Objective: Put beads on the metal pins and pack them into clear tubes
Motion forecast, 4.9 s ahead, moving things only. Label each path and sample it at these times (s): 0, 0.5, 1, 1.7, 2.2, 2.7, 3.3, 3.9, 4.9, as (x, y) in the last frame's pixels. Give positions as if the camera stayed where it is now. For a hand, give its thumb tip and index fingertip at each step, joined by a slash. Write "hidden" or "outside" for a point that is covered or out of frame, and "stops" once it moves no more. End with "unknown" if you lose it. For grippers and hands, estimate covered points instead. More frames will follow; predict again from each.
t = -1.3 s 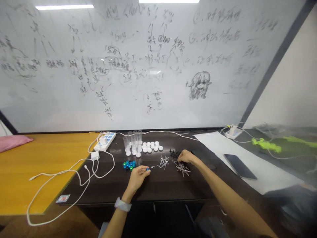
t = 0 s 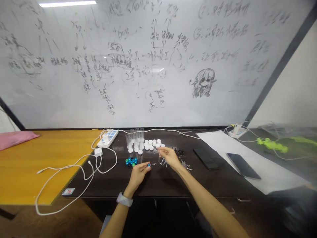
thin metal pin: (157, 151) (151, 160) (151, 163) (151, 163) (151, 161) (146, 159) stops
right hand: (158, 151)/(158, 149) (152, 154)/(152, 154) (152, 156)/(153, 158) (151, 158)/(151, 161) (150, 158)/(149, 157) (159, 155)/(157, 155) (158, 164)/(157, 166) (149, 161)/(148, 164) (148, 163)/(147, 166)

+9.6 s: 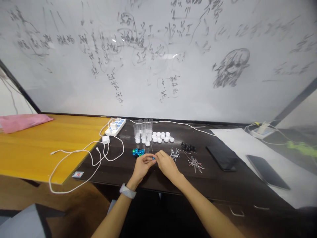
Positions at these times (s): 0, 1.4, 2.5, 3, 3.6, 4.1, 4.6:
small silver hex key: hidden (177, 158) (161, 157) (160, 157) (159, 158) hidden hidden
right hand: (155, 156)/(156, 160) (175, 152)/(174, 153) (157, 156)/(155, 155) (156, 156)/(155, 157) (158, 156)/(157, 159) (159, 158)/(160, 160) (159, 159)/(160, 160)

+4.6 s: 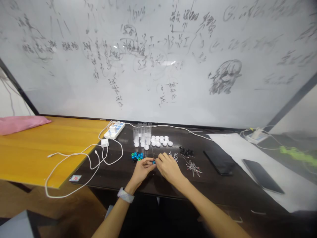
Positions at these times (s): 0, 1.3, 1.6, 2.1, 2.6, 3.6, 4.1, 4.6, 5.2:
small silver hex key: hidden hidden hidden hidden hidden hidden (158, 162) (157, 163) (166, 167)
right hand: (157, 163)/(158, 164) (158, 164)/(158, 164) (158, 162)/(157, 163) (157, 162)/(158, 164) (157, 161)/(159, 163) (156, 162)/(156, 163) (160, 163)/(157, 162) (160, 164)/(157, 165) (172, 166)/(168, 162)

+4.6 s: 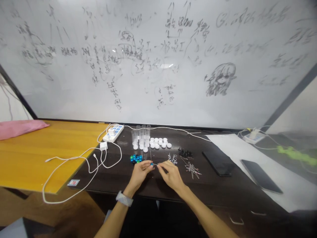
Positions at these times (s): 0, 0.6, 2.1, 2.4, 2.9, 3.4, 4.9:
thin metal pin: (151, 157) (146, 158) (148, 164) (149, 164) hidden hidden hidden
small silver hex key: (157, 165) (165, 169) hidden hidden hidden hidden hidden
right hand: (159, 167)/(156, 168) (172, 168)/(168, 164) (157, 164)/(154, 160) (157, 165)/(156, 162) (157, 167)/(157, 162) (156, 166)/(156, 163) (158, 161)/(157, 169)

